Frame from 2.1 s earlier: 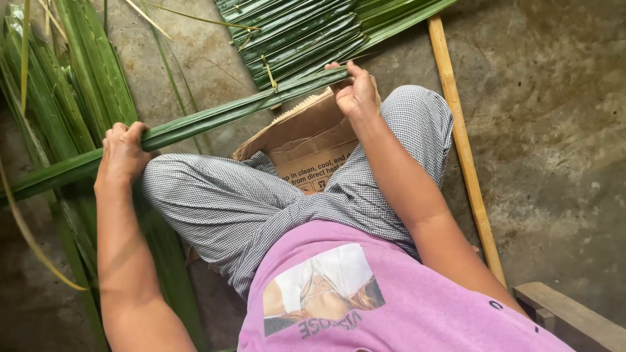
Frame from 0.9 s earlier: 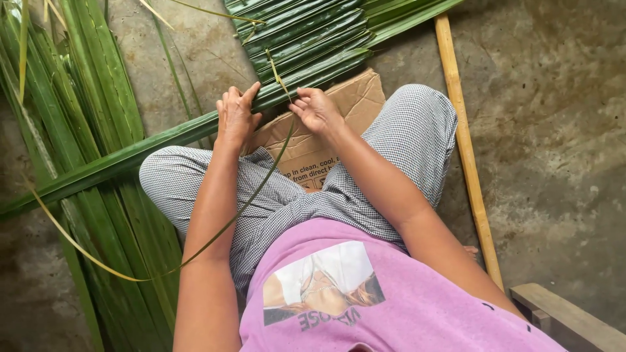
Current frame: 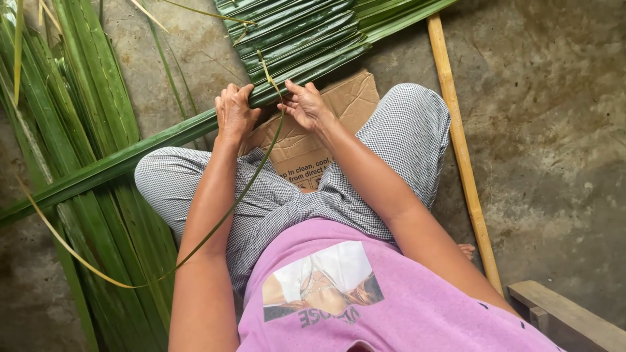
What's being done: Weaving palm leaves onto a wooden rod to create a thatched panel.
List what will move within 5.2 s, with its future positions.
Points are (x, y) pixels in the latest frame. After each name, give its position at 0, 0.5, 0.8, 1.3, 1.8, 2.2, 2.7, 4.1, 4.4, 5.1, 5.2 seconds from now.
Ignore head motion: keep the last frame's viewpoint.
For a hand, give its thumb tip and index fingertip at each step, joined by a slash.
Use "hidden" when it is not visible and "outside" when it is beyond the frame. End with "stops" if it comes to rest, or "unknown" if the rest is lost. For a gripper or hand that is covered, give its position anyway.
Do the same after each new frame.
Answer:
long green palm leaf: (176, 134) (179, 130) (179, 130) (178, 126) (180, 126) (177, 117) (180, 104) (374, 49) (371, 50) (366, 55) (367, 55)
thatched palm leaf panel on a wooden rod: (313, 24) (315, 23) (317, 23) (315, 22) (316, 22) (316, 20) (315, 16) (315, 10) stops
left hand: (257, 109)/(253, 86) (258, 108)/(252, 81) (263, 111)/(253, 81) (249, 102)/(236, 86) (274, 92)/(238, 87) (283, 73)/(255, 81) (268, 71)/(270, 76) (266, 79)/(268, 75) (266, 82)/(266, 75) (235, 73)/(256, 64) (248, 82)/(250, 64)
right hand: (285, 79)/(296, 82) (284, 74)/(290, 83) (287, 75)/(293, 85) (290, 75)/(295, 84) (290, 73)/(295, 82) (288, 68)/(296, 79) (285, 67)/(290, 83) (369, 37)/(340, 37) (339, 40)/(327, 44) (347, 53)/(340, 51) (347, 53)/(342, 50)

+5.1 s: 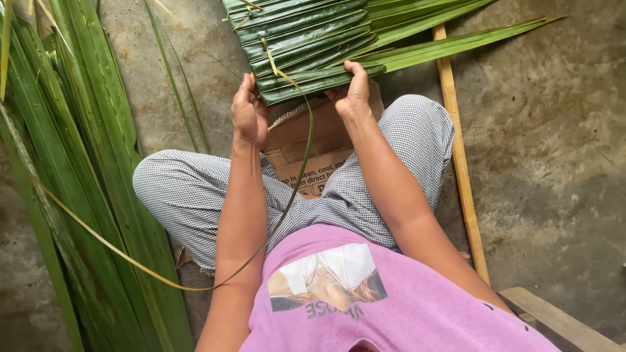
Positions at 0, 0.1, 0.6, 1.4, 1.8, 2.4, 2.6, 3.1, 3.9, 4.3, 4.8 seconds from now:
long green palm leaf: (370, 66) (370, 66) (373, 64) (372, 75) (371, 66) (376, 85) (372, 88) (378, 90) (378, 87) (377, 84) (377, 81)
left hand: (243, 78)/(264, 70) (256, 87)/(257, 69) (275, 108)/(266, 65) (253, 80)/(266, 67) (260, 83)/(266, 65) (256, 84)/(262, 67) (260, 86)/(264, 63) (265, 83)/(268, 64) stops
right hand: (350, 63)/(343, 61) (351, 63)/(345, 61) (367, 49)/(359, 56) (355, 61)/(351, 66) (355, 54)/(352, 57) (367, 70)/(365, 75) (363, 71)/(362, 76) (375, 68)/(372, 75) (379, 66)/(373, 70) (379, 69)/(376, 65) (378, 77)/(375, 70)

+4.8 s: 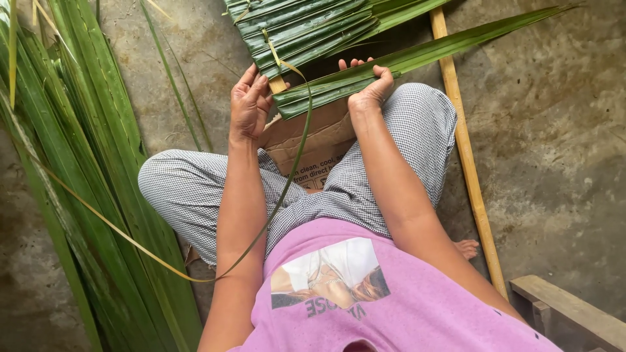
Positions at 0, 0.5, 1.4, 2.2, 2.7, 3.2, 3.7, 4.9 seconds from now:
right hand: (377, 67)/(374, 60) (379, 67)/(377, 55) (363, 57)/(361, 73) (356, 57)/(340, 60) (369, 57)/(349, 50) (364, 57)/(346, 43) (369, 69)/(361, 55) (375, 68)/(366, 55)

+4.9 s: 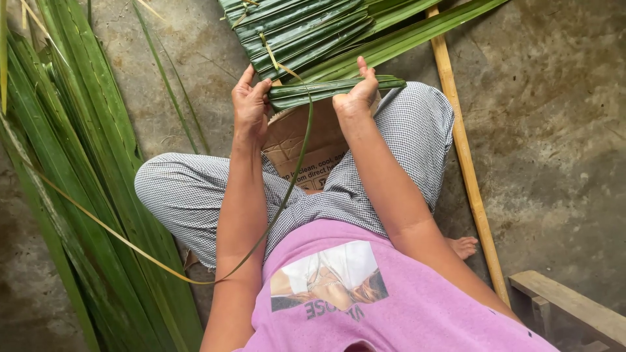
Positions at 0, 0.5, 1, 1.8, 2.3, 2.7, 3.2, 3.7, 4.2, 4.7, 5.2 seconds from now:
long green palm leaf: (370, 65) (369, 63) (368, 61) (363, 61) (362, 54) (360, 55) (364, 60) (367, 58) (370, 78) (369, 54) (367, 49)
left hand: (269, 82)/(259, 59) (260, 85)/(258, 59) (268, 95)/(266, 74) (260, 83)/(258, 71) (258, 79)/(255, 67) (255, 78)/(255, 68) (284, 106)/(258, 60) (284, 108)/(262, 61) (280, 106)/(262, 63) (277, 100)/(257, 58) (278, 98)/(257, 56)
right hand: (373, 70)/(364, 56) (375, 67)/(365, 54) (371, 67)/(360, 54) (366, 65)/(355, 51) (350, 47)/(334, 43) (349, 46)/(328, 52) (356, 57)/(334, 59) (363, 52)/(339, 56) (357, 72)/(337, 71) (370, 46)/(342, 44) (364, 41)/(338, 42)

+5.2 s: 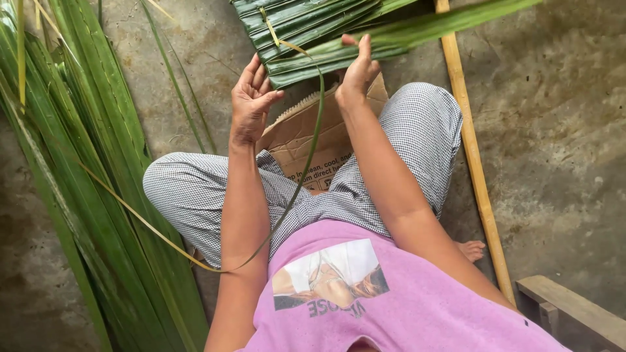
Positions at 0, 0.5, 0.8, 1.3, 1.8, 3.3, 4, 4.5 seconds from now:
long green palm leaf: (372, 44) (371, 54) (372, 48) (374, 35) (377, 58) (376, 37) (373, 27) (376, 45)
thatched palm leaf panel on a wooden rod: (321, 4) (322, 1) outside outside outside outside stops
right hand: (369, 36)/(343, 38) (357, 50)/(338, 52) (357, 45)/(342, 53) (363, 25)/(337, 38) (346, 44)/(347, 69) (351, 31)/(350, 62) (354, 19)/(355, 52) (357, 32)/(352, 68)

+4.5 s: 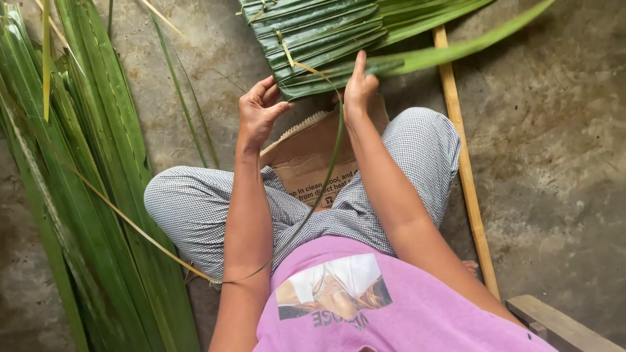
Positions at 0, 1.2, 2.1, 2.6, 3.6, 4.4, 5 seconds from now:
long green palm leaf: (381, 66) (384, 68) (384, 57) (385, 57) (370, 58) stops
thatched palm leaf panel on a wooden rod: (333, 18) (335, 23) (335, 21) (337, 25) (328, 25) stops
left hand: (290, 107)/(281, 73) (293, 106)/(260, 56) (294, 104)/(277, 53) (296, 104)/(281, 54) (280, 84)/(243, 59) (271, 85)/(259, 69) (274, 84)/(259, 65)
right hand: (363, 54)/(357, 86) (367, 50)/(362, 80) (364, 42)/(362, 74) (368, 42)/(363, 74) (342, 72)/(332, 77) (329, 63)/(333, 78) (305, 58)/(302, 66)

